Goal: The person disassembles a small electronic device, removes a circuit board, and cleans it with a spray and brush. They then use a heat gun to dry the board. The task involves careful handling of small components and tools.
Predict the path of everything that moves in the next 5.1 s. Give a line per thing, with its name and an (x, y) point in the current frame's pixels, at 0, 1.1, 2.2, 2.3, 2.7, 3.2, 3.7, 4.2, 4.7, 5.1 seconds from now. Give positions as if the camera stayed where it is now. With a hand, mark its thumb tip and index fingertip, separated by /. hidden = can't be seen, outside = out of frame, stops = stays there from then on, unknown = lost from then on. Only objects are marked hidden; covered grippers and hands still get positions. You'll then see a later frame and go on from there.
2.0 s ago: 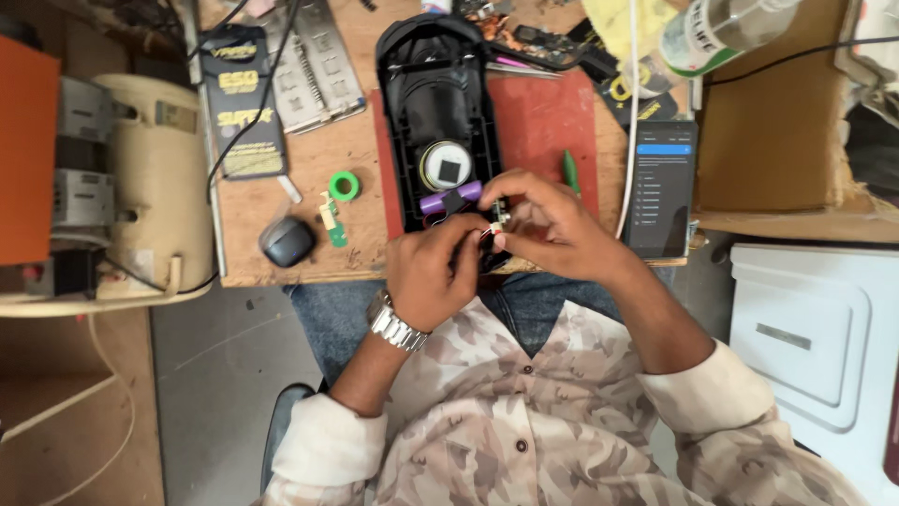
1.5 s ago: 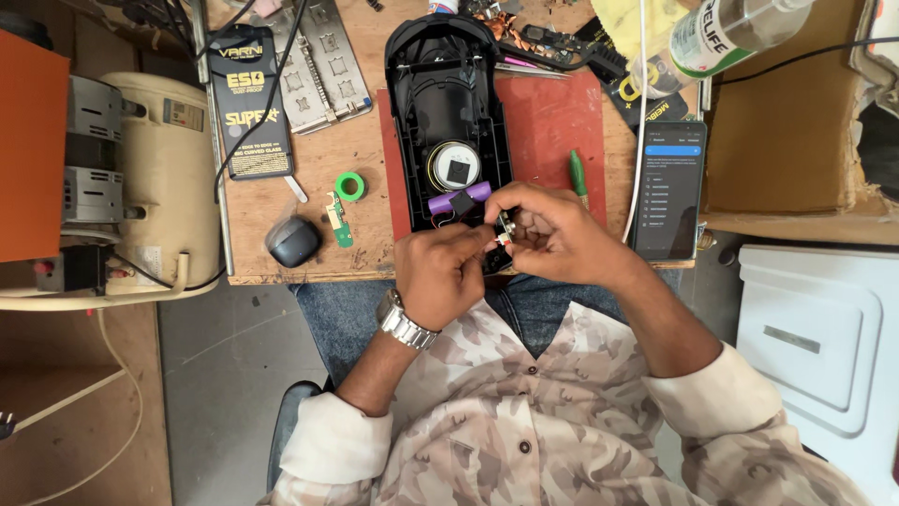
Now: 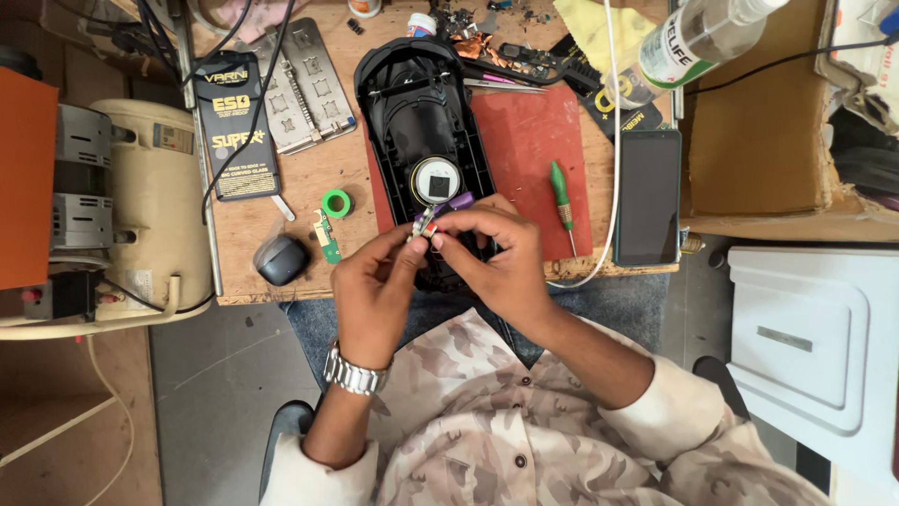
green circuit board with ports: (423, 226) (401, 251) (419, 252) (419, 253) (424, 253) (426, 250) (429, 249) (422, 246) (417, 245) (419, 256)
silver metal wristwatch: (354, 374) (325, 359) (339, 360) (340, 363) (350, 367) (355, 368) (356, 369) (358, 368) (356, 368) (338, 359)
left hand: (422, 240)/(419, 222) (406, 259)/(405, 221) (423, 262)/(421, 226) (424, 265)/(423, 228) (427, 260)/(425, 223) (428, 259)/(426, 224) (434, 257)/(427, 215) (414, 258)/(419, 215) (427, 255)/(416, 217) (423, 263)/(413, 219)
right hand: (439, 239)/(439, 226) (440, 267)/(446, 258) (427, 268)/(441, 258) (430, 267)/(442, 255) (436, 259)/(446, 251) (440, 261)/(452, 248) (444, 259)/(448, 245) (433, 243)/(442, 239) (437, 243)/(443, 239) (438, 257)/(438, 248)

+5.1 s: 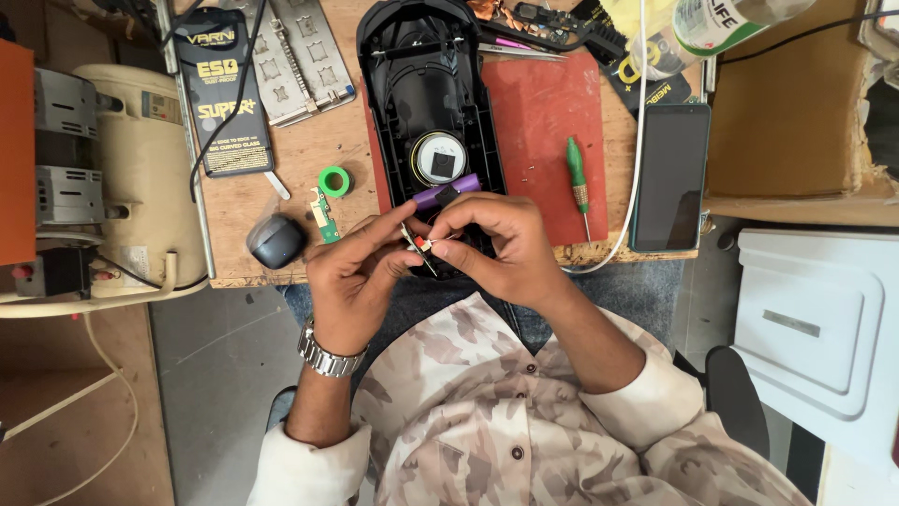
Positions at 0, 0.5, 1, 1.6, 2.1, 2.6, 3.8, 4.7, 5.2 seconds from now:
green circuit board with ports: (416, 246) (416, 249) (407, 239) (412, 246) (406, 246) (412, 245) (417, 243) (428, 266) (428, 268)
silver metal wristwatch: (329, 357) (326, 364) (322, 366) (324, 362) (327, 365) (318, 368) (315, 374) (348, 365) (349, 372)
left hand: (420, 253)/(409, 206) (421, 253)/(418, 211) (421, 259)/(410, 203) (416, 256)/(416, 243) (408, 251)/(407, 235) (412, 259)/(408, 239) (411, 263)/(410, 247) (448, 266)/(442, 245) (447, 268)/(437, 248)
right hand: (436, 248)/(436, 238) (432, 250)/(431, 244) (434, 246)/(432, 238) (428, 256)/(437, 246) (422, 252)/(429, 237) (426, 252)/(433, 239) (426, 260)/(440, 256) (457, 249)/(476, 259) (452, 254)/(481, 256)

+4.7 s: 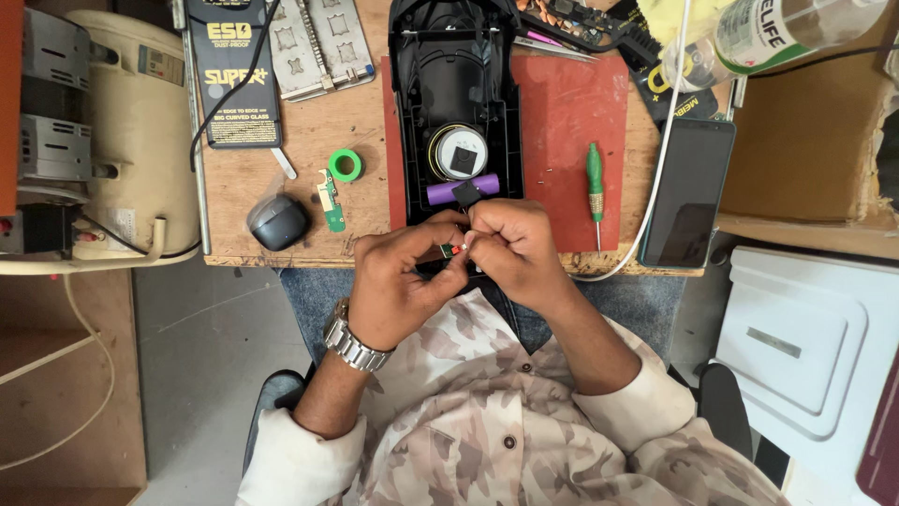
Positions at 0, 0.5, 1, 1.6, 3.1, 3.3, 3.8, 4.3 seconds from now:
green circuit board with ports: (445, 252) (446, 253) (406, 214) (446, 260) (574, 125) (567, 118) (558, 121) (558, 121)
purple cylindrical battery: (462, 190) (462, 190) (462, 190) (462, 190) (462, 190) (462, 190) (476, 182) (508, 175)
silver metal wristwatch: (354, 346) (354, 352) (293, 342) (325, 354) (338, 347) (361, 337) (379, 324) (375, 321)
left hand: (464, 253)/(461, 231) (463, 256)/(455, 234) (410, 242)/(399, 208) (432, 256)/(434, 241) (430, 223)/(435, 208) (463, 235)/(461, 210) (456, 209)/(441, 176) (460, 213)/(446, 176)
right hand: (473, 237)/(492, 249) (469, 241)/(499, 246) (463, 242)/(461, 231) (442, 268)/(451, 239) (586, 151)/(601, 134) (581, 134)/(587, 125) (501, 193)/(500, 161) (531, 178)/(541, 149)

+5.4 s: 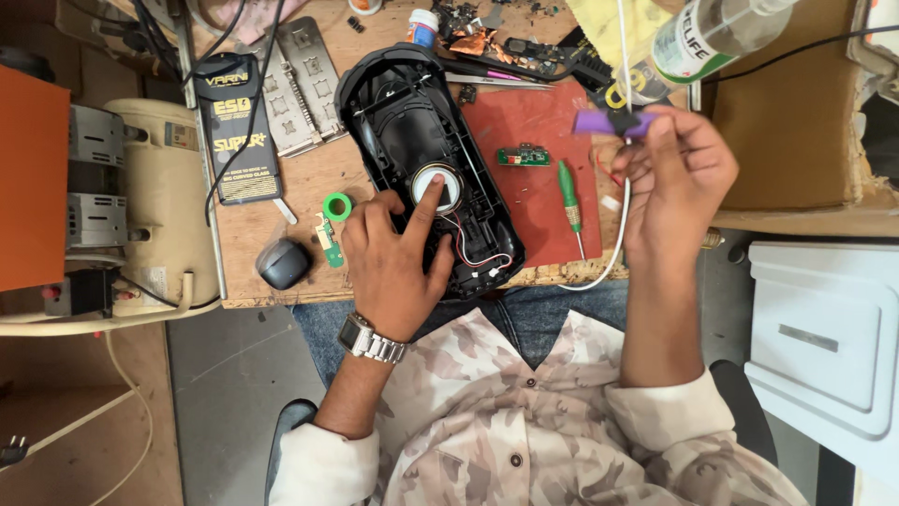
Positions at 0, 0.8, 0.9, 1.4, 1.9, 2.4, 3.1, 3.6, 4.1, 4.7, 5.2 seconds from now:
black car-shaped speaker casing: (427, 169) (433, 175) (429, 175) (491, 175) (491, 175) (491, 175) (491, 175) (491, 175) (430, 179) (512, 184) outside
green circuit board with ports: (523, 156) (533, 158) (526, 152) (544, 237) (531, 298) (537, 274) (513, 264) (548, 162) (507, 133) (518, 132) (518, 132)
silver metal wristwatch: (371, 343) (373, 342) (367, 343) (382, 411) (361, 487) (331, 493) (307, 471) (310, 392) (319, 311) (340, 348) (336, 405)
left hand: (443, 240)/(434, 178) (437, 243)/(434, 185) (435, 239)/(427, 185) (530, 260)/(508, 175) (513, 307)/(466, 236) (484, 281)/(486, 260) (464, 271)/(472, 253) (428, 205)/(402, 133) (383, 192)/(351, 161) (406, 191)/(376, 138) (462, 277)/(467, 223)
right hand: (660, 121)/(648, 119) (539, 169)/(547, 149) (539, 161)/(543, 144) (565, 246)/(568, 211) (588, 334)/(529, 245) (609, 255)/(545, 280) (571, 241)/(536, 281) (598, 170)/(563, 198) (525, 134)/(546, 152) (515, 260)/(543, 132) outside

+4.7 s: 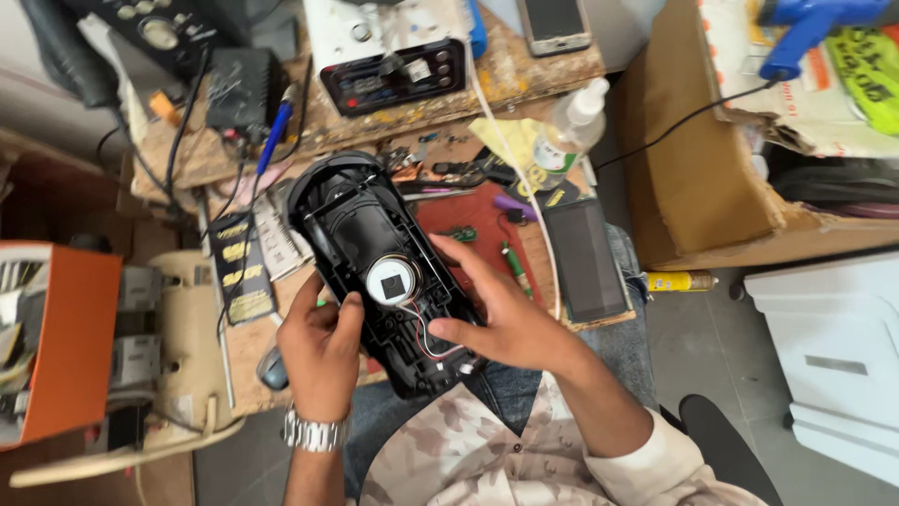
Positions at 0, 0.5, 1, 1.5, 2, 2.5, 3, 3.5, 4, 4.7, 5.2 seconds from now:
black car-shaped speaker casing: (385, 275) (696, 107) hidden hidden hidden hidden hidden hidden hidden hidden hidden
green circuit board with ports: (457, 235) (457, 235) (457, 235) (457, 235) (457, 235) (408, 247) (386, 305) stops
yellow square pad: hidden (372, 267) (372, 267) (376, 251) (313, 191) stops
silver metal wristwatch: (315, 433) (310, 481) (366, 387) (352, 355) (351, 308) (349, 364) (334, 418) (320, 420) outside (348, 426) (349, 423)
left hand: (354, 296)/(331, 263) (401, 353)/(407, 311) (418, 298)/(410, 288) (377, 262)/(376, 265) (391, 225)/(376, 212) (401, 268)/(392, 267) (381, 326)/(371, 323) (380, 327)/(371, 323) outside/(81, 479) (270, 301)/(309, 308) (274, 305)/(313, 318)
right hand: (431, 330)/(432, 237) (760, 193)/(800, 58) (625, 249)/(623, 193) (586, 292)/(582, 260) (594, 193)/(599, 175) (468, 288)/(443, 274) (462, 281)/(446, 273) (448, 258)/(439, 251) (464, 268)/(444, 241) (363, 452)/(364, 419) (374, 437)/(374, 407)

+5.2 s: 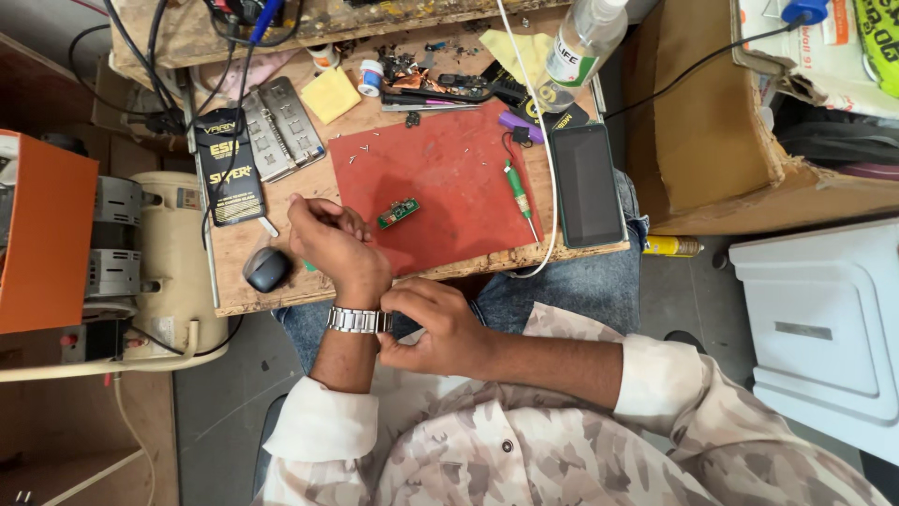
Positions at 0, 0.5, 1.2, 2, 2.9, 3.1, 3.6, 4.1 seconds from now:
silver metal wristwatch: (358, 320) (351, 327) (320, 324) (284, 342) (316, 289) (297, 300) (296, 260) outside
left hand: (289, 198)/(328, 217) (281, 198)/(314, 215) (252, 197)/(280, 212) (321, 214)/(319, 185) (296, 279)/(313, 267) (286, 284)/(293, 273) (315, 270)/(313, 253) outside
right hand: (383, 335)/(387, 303) (369, 340)/(375, 311) (357, 326)/(362, 306) (323, 314)/(322, 308) (339, 302)/(347, 293) (326, 348)/(326, 319) (376, 264)/(374, 251) (454, 227)/(454, 221)

